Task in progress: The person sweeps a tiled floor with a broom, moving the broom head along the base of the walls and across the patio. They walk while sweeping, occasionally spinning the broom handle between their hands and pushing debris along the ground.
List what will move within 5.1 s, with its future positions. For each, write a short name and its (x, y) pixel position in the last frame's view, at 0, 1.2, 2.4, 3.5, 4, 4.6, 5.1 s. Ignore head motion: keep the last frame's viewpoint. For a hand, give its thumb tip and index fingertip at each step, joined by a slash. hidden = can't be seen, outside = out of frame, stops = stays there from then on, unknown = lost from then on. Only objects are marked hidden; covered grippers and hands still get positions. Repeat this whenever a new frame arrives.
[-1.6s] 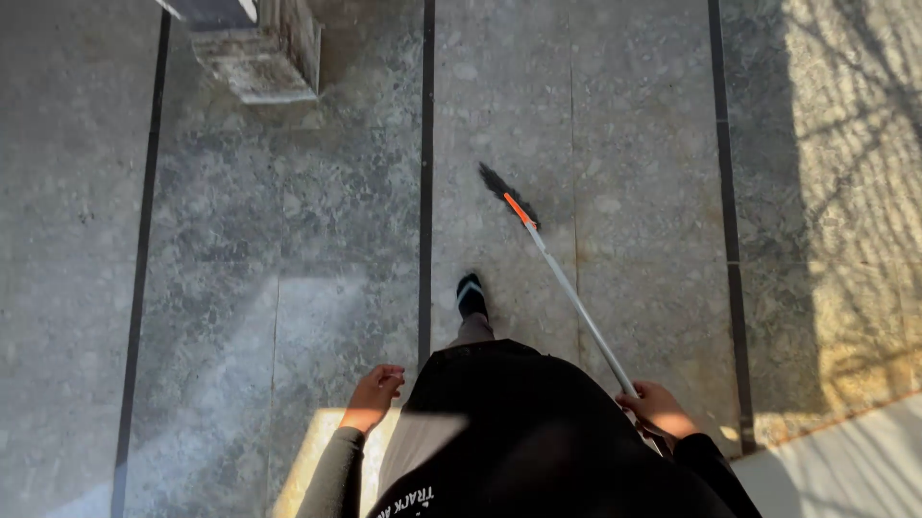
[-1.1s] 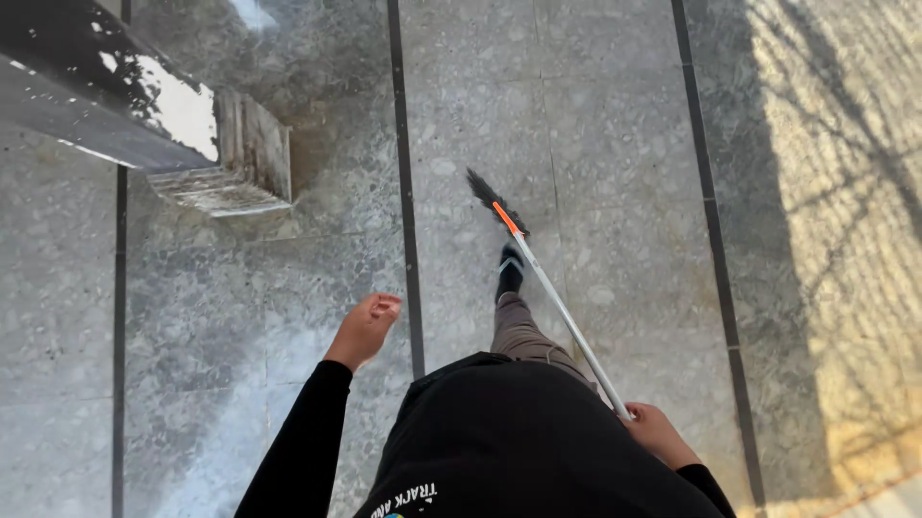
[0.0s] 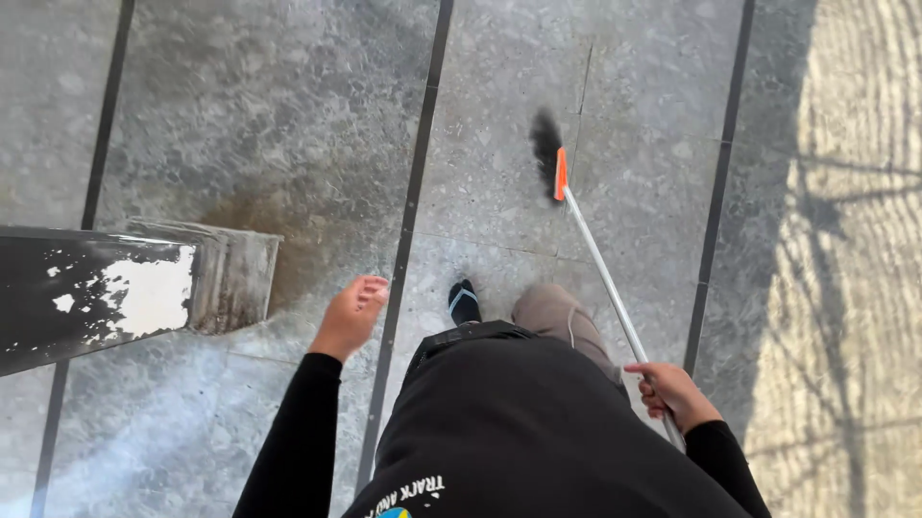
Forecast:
broom with orange head and white handle: (596, 255) (532, 114) (432, 351) outside outside outside outside
left hand: (385, 296)/(383, 287) (499, 267)/(493, 268) (541, 481)/(534, 474) outside outside outside outside
right hand: (635, 362)/(626, 368) (637, 73)/(626, 89) (486, 269)/(482, 279) outside outside outside outside

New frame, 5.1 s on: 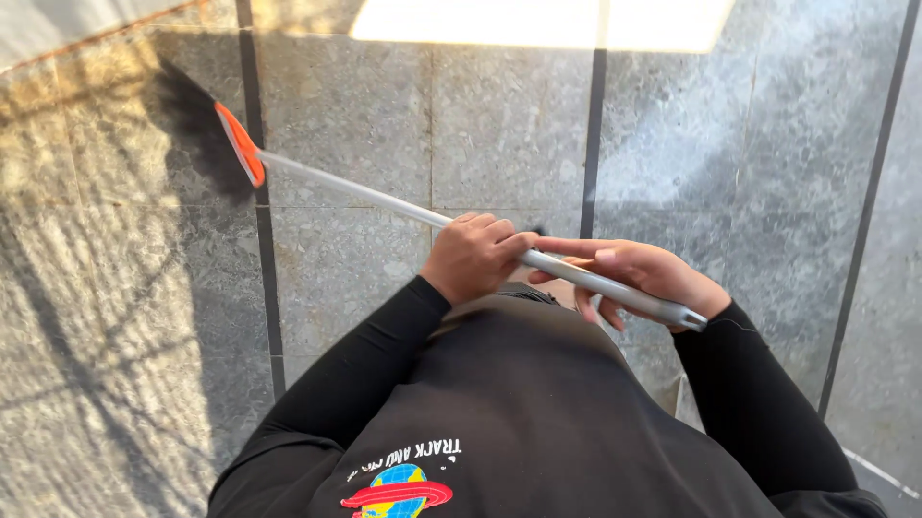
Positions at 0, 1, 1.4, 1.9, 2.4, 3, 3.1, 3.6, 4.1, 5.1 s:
broom with orange head and white handle: (392, 204) outside outside outside outside outside outside outside outside outside
left hand: (523, 254)/(529, 235) outside outside outside outside outside outside outside outside outside
right hand: (597, 262)/(538, 241) outside outside outside outside outside outside outside outside outside

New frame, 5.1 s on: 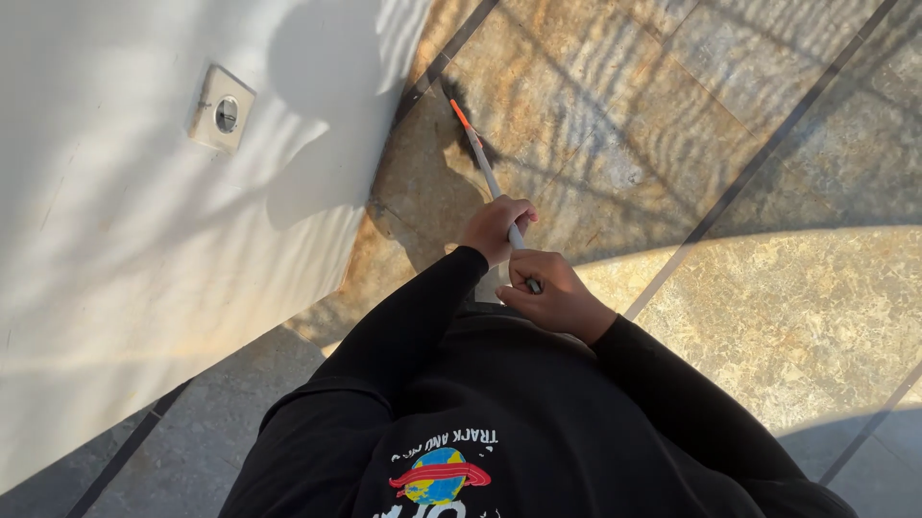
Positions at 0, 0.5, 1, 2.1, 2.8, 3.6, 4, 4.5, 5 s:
broom with orange head and white handle: (490, 180) (488, 165) outside outside outside outside outside outside outside
left hand: (517, 223)/(527, 220) (560, 179)/(563, 176) (629, 4)/outside outside outside outside outside outside outside
right hand: (500, 291)/(536, 289) (614, 140)/(635, 155) (674, 32)/(709, 12) outside outside outside outside outside outside

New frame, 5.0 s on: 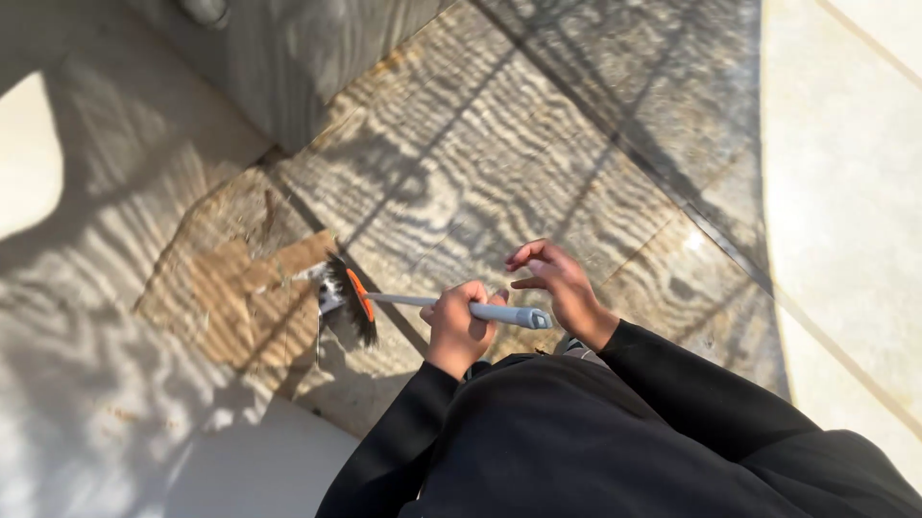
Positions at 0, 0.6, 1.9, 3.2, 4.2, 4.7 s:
broom with orange head and white handle: (418, 301) (741, 288) outside outside outside outside
left hand: (504, 295)/(481, 317) (692, 181)/(671, 221) outside outside outside outside
right hand: (534, 269)/(516, 263) (707, 307)/(708, 309) outside outside outside outside

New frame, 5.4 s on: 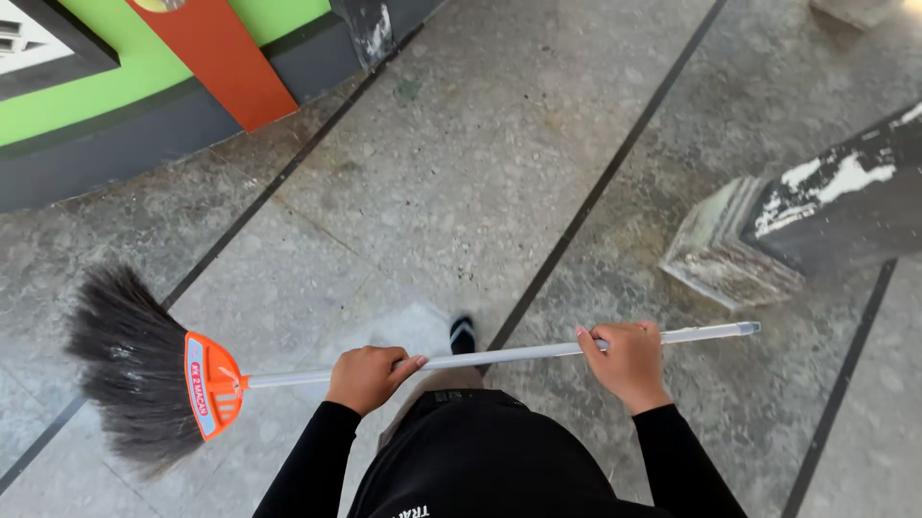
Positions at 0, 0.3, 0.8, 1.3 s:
broom with orange head and white handle: (429, 364) (456, 227) (513, 50) outside
left hand: (422, 360)/(402, 372) (443, 221)/(423, 240) (506, 31)/(484, 44) outside
right hand: (579, 334)/(592, 351) (590, 200)/(598, 210) (719, 68)/(772, 49) outside

